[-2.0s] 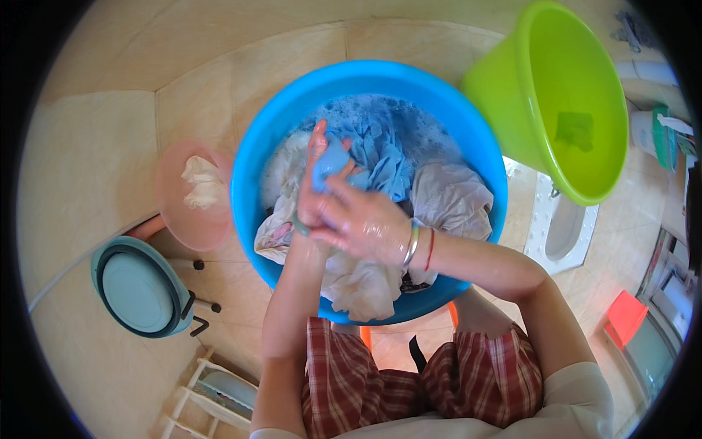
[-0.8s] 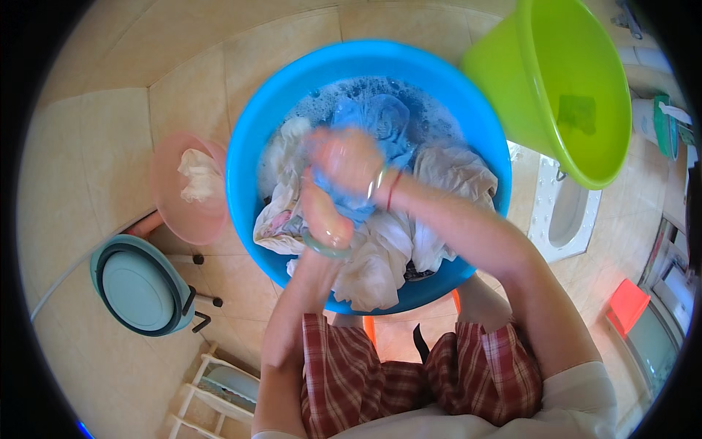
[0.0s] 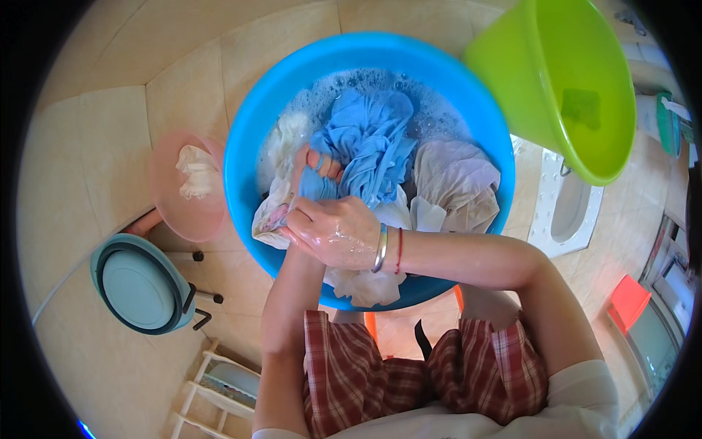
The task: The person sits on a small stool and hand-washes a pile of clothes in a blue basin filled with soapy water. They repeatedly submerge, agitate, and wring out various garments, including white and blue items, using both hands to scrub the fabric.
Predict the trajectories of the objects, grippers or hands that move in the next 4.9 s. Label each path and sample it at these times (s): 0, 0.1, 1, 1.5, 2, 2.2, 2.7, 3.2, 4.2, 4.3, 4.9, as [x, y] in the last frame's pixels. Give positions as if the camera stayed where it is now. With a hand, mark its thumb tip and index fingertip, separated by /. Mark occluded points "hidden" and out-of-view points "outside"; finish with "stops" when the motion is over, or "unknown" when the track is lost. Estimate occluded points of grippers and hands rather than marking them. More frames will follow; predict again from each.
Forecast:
light blue garment: [362, 148] [376, 133] [358, 138] [358, 138] [353, 160] [368, 145] [370, 142] [364, 152] [368, 168] [365, 170] [367, 163]
left hand: [309, 156]/[320, 155] [306, 153]/[322, 148] [288, 153]/[282, 136] [280, 190]/[269, 166] [283, 149]/[309, 136] [312, 157]/[321, 147] [316, 163]/[330, 157] [285, 175]/[298, 162] [295, 184]/[280, 180] [308, 179]/[292, 172] [348, 178]/[338, 166]
right hand: [303, 199]/[316, 193] [315, 164]/[328, 160] [419, 125]/[403, 98] [440, 115]/[438, 93] [312, 260]/[302, 251] [311, 159]/[324, 159] [319, 152]/[334, 153] [336, 150]/[347, 147] [442, 119]/[428, 119] [438, 122]/[424, 123] [428, 135]/[420, 124]

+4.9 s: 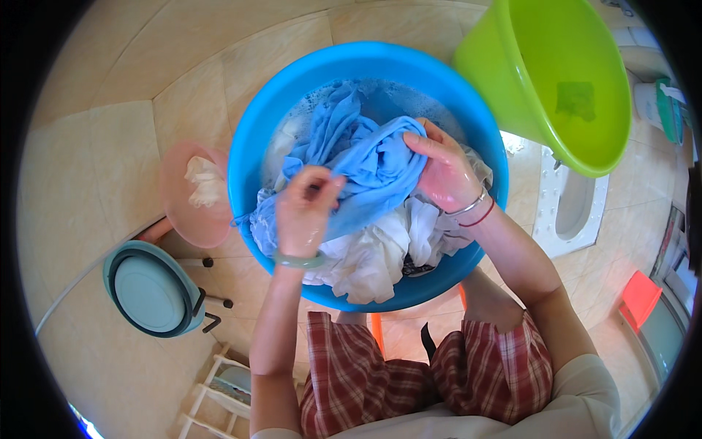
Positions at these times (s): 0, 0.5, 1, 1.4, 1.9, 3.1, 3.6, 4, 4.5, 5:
light blue garment: [351, 170] [347, 164] [352, 159] [331, 161] [331, 160] [330, 171] [329, 170] [328, 172] [306, 170] [280, 226]
left hand: [336, 186]/[326, 175] [306, 174]/[292, 169] [326, 166]/[319, 151] [316, 134]/[313, 120] [284, 155]/[309, 153] [326, 176]/[339, 167] [330, 174]/[341, 167] [303, 179]/[321, 164] [279, 187]/[245, 160] [181, 299]/[156, 278]
right hand: [405, 139]/[400, 128] [378, 123]/[361, 132] [380, 137]/[367, 126] [361, 146]/[364, 146] [307, 203]/[312, 192] [321, 169]/[335, 172] [327, 168]/[337, 175] [338, 138]/[344, 137] [345, 170]/[347, 161] [354, 160]/[355, 134]

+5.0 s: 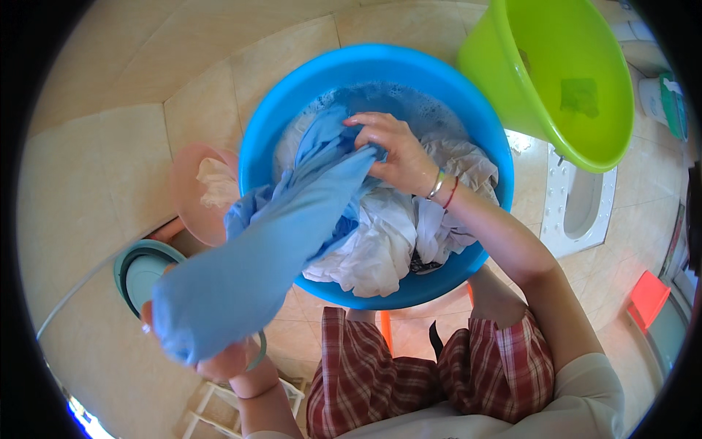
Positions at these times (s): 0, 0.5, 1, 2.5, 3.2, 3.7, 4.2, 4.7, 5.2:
light blue garment: [287, 225] [369, 151] [374, 168] [342, 156] [324, 174] [346, 175] [347, 166] [347, 164] [352, 163]
left hand: [192, 293]/[169, 274] [294, 166]/[306, 140] [325, 167]/[339, 152] [342, 189]/[336, 181] [245, 215]/[250, 188] [267, 159]/[292, 146] [310, 185]/[317, 172] [302, 182]/[314, 180] [309, 177]/[320, 171]
right hand: [359, 161]/[359, 136] [339, 229]/[318, 198] [322, 164]/[326, 161] [400, 121]/[392, 104] [381, 156]/[380, 136] [304, 255]/[299, 244] [296, 223]/[307, 218] [302, 229]/[314, 223] [305, 232]/[319, 227]

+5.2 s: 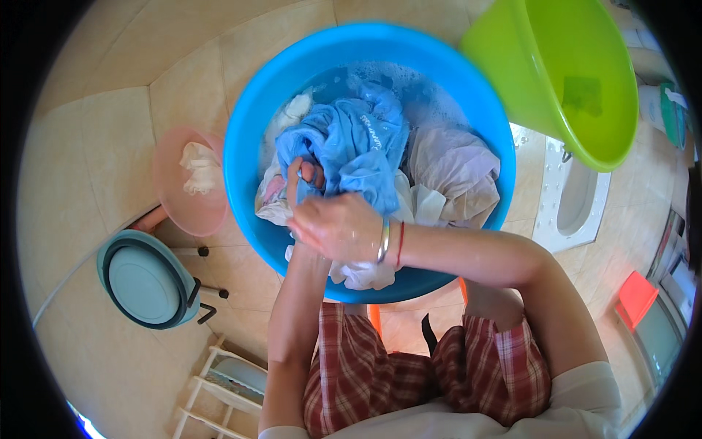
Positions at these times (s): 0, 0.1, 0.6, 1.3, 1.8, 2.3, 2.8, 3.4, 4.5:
light blue garment: [351, 145] [354, 145] [350, 157] [342, 131] [344, 121] [298, 135] [358, 145] [357, 148] [334, 158]
left hand: [303, 159]/[315, 152] [317, 158]/[329, 147] [302, 153]/[321, 144] [339, 163]/[332, 156] [335, 160]/[323, 140] [160, 214]/[181, 161] [279, 154]/[309, 152] [301, 163]/[316, 152] [249, 163]/[224, 152]
right hand: [298, 218]/[313, 213] [314, 166]/[328, 164] [333, 130]/[344, 129] [391, 96]/[393, 102] [411, 106]/[418, 107] [369, 133]/[369, 97] [293, 224]/[296, 212] [296, 218]/[315, 215] [402, 127]/[399, 120]

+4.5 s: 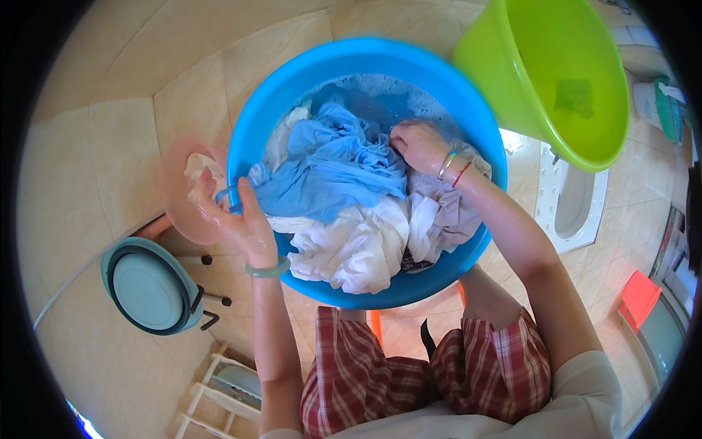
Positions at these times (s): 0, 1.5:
light blue garment: [329, 170] [316, 138]
left hand: [248, 176]/[225, 167] [316, 150]/[341, 144]
right hand: [394, 139]/[391, 132] [305, 186]/[319, 184]

